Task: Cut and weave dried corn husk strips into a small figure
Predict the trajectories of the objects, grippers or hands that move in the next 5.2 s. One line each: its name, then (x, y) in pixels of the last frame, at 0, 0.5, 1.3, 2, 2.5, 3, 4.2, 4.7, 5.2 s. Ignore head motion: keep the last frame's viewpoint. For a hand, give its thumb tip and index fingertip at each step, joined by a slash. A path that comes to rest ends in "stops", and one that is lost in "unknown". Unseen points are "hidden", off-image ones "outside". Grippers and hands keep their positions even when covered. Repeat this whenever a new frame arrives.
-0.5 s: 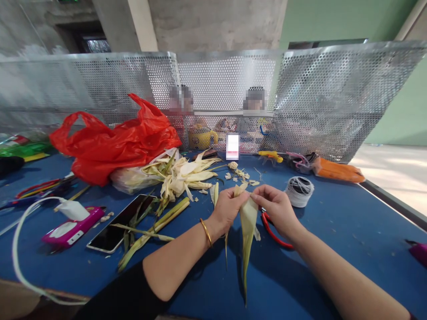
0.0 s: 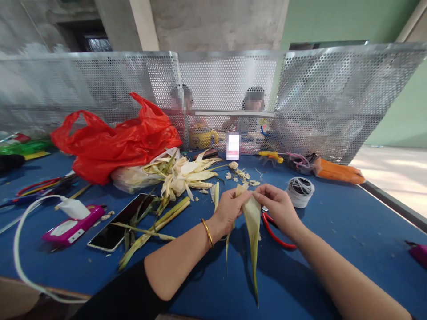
long pale corn husk strip: (253, 228) (254, 230) (255, 229) (258, 221) (319, 200) (295, 189) (252, 232) (247, 239) (246, 243)
corn husk piece with thin tail: (240, 189) (242, 191) (240, 190) (233, 189) (212, 181) (192, 175) (197, 186) stops
left hand: (255, 192)/(249, 199) (255, 194)/(248, 203) (254, 191)/(248, 199) (246, 189)/(240, 197) (224, 178)/(220, 185) (202, 158)/(199, 160) (262, 199)/(270, 208) (272, 204)/(263, 214) (273, 210)/(260, 215)
right hand: (254, 193)/(256, 199) (252, 192)/(256, 199) (253, 193)/(256, 198) (267, 187)/(268, 189) unknown

